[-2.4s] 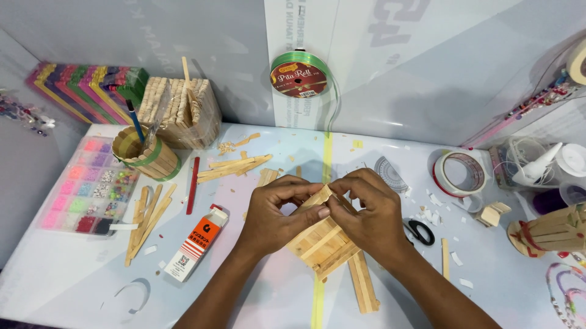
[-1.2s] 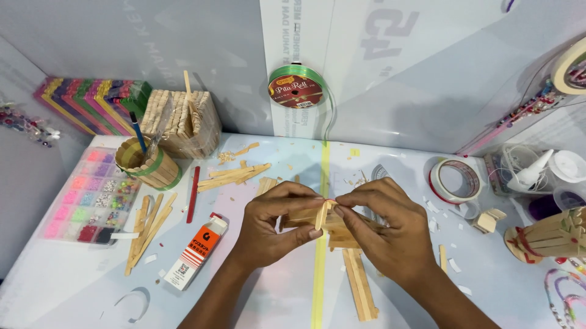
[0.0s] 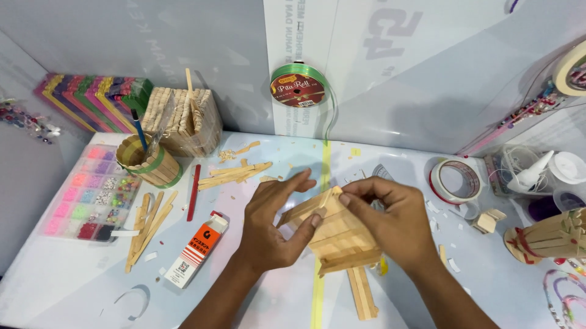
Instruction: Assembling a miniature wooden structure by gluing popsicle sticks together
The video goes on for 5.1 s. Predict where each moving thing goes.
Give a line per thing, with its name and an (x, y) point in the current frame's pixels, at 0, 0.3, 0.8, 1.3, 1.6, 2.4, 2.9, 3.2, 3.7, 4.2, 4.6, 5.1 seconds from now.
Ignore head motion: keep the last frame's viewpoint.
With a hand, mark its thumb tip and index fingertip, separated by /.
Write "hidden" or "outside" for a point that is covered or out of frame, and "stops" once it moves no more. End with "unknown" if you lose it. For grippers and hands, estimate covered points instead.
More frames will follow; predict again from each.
square popsicle-stick tray: (337, 233) (338, 217) (325, 206) (321, 213) (323, 213) (333, 217) (333, 218) (326, 215) (324, 213) (322, 211) (322, 207) (308, 202)
left hand: (318, 215)/(304, 172) (303, 207)/(286, 153) (292, 191)/(278, 157) (281, 185)/(272, 161) (287, 187)/(283, 171) (298, 197)/(297, 180) (300, 197)/(299, 179) (287, 189)/(285, 172) (285, 191)/(281, 174) (283, 190)/(278, 176) (275, 191)/(280, 185) (256, 195)/(249, 178)
right hand: (343, 198)/(343, 195) (364, 179)/(362, 172) (365, 173)/(362, 169) (356, 177)/(354, 172) (358, 176)/(365, 165) (360, 180)/(366, 175) (364, 181)/(367, 175) (359, 181)/(368, 174) (364, 189)/(369, 184) (365, 188)/(370, 186) (366, 187)/(371, 182) (366, 200)/(356, 190)

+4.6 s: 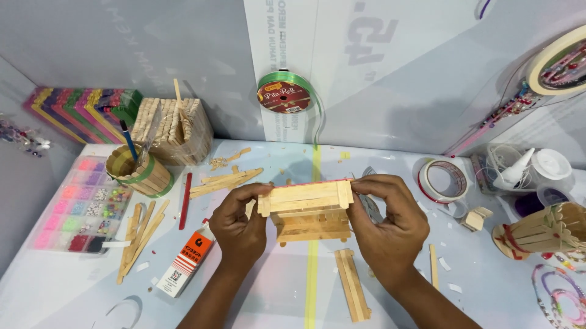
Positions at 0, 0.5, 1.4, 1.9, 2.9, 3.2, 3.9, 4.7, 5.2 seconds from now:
square popsicle-stick tray: (309, 210) (295, 206) (297, 202) (299, 203) (313, 213) (314, 216) (315, 215) (322, 247) (330, 235)
left hand: (263, 197)/(267, 190) (245, 201)/(237, 185) (249, 189)/(241, 174) (256, 190)/(247, 173) (276, 193)/(276, 177) (281, 193)/(280, 177) (281, 192)/(280, 177) (314, 231)/(314, 192) (310, 237)/(312, 201)
right hand: (351, 190)/(354, 185) (351, 202)/(342, 193) (340, 195)/(334, 188) (340, 194)/(333, 187) (343, 183)/(338, 173) (351, 179)/(343, 167) (349, 178)/(342, 166) (328, 215)/(313, 190) (333, 217)/(324, 188)

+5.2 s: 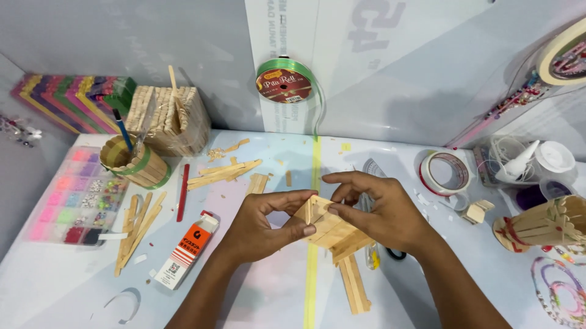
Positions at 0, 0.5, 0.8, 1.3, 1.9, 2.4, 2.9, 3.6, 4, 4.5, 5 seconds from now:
square popsicle-stick tray: (331, 228) (329, 224) (329, 224) (289, 173) (292, 167) (299, 175) (318, 193) (316, 203) stops
narrow popsicle-stick side panel: (353, 281) (353, 281) (353, 281) (353, 281) (343, 268) (350, 247) (338, 193) (310, 185) stops
left hand: (310, 230)/(313, 193) (312, 231)/(312, 191) (312, 231)/(313, 192) (269, 178)/(255, 150) (276, 184)/(254, 152) (278, 185)/(259, 153) (302, 200)/(288, 166) (311, 207)/(299, 174) (308, 207)/(298, 173) (309, 206)/(298, 173) (309, 204)/(292, 166)
right hand: (334, 210)/(325, 181) (336, 211)/(327, 180) (334, 209)/(326, 179) (359, 226)/(359, 214) (341, 271)/(344, 236) (341, 245)/(347, 248) (348, 191)/(348, 189) (328, 178)/(313, 177) (326, 183)/(313, 177) stops

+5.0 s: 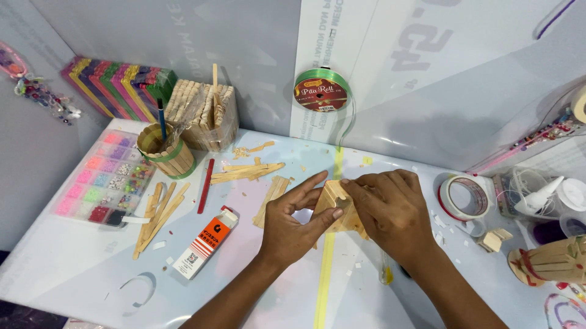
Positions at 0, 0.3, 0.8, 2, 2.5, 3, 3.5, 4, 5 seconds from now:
square popsicle-stick tray: (342, 211) (344, 213) (351, 212) (357, 217) stops
narrow popsicle-stick side panel: (344, 191) (345, 190) (360, 184) (373, 186) stops
left hand: (338, 212)/(325, 173) (338, 213)/(332, 184) (331, 206)/(324, 175) (322, 204)/(319, 174) (323, 205)/(320, 174) (331, 210)/(320, 171) (332, 208)/(322, 172) stops
right hand: (353, 190)/(342, 184) (355, 190)/(343, 184) (373, 202)/(383, 172) (397, 209)/(406, 186) (399, 209)/(405, 186) (398, 212)/(406, 189) (398, 212)/(404, 190) stops

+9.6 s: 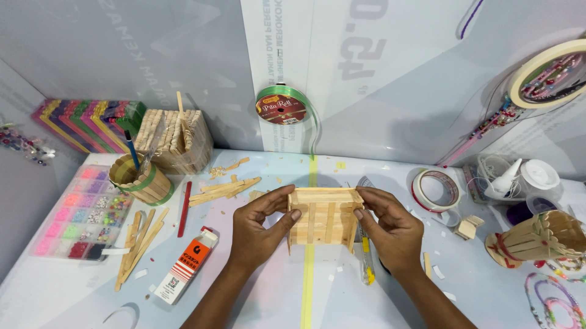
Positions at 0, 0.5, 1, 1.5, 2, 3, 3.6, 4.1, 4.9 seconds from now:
square popsicle-stick tray: (322, 219) (323, 220) (324, 220) (325, 221) (325, 220) (324, 222) (317, 226) (313, 234) (310, 238)
narrow popsicle-stick side panel: (324, 196) (326, 196) (326, 197) (327, 198) (327, 198) (326, 196) (317, 192) (314, 201) (309, 206)
left hand: (298, 214)/(291, 187) (299, 214)/(292, 188) (299, 215)/(292, 188) (300, 217)/(293, 188) (301, 217)/(293, 189) (302, 215)/(293, 187) (292, 207)/(287, 185) (293, 212)/(286, 195) (291, 216)/(286, 203)
right hand: (358, 213)/(362, 192) (359, 213)/(362, 192) (367, 208)/(363, 193) (367, 208)/(364, 196) (366, 209)/(363, 195) (366, 205)/(361, 193) (347, 236)/(352, 189) (340, 233)/(338, 201) (340, 230)/(335, 208)

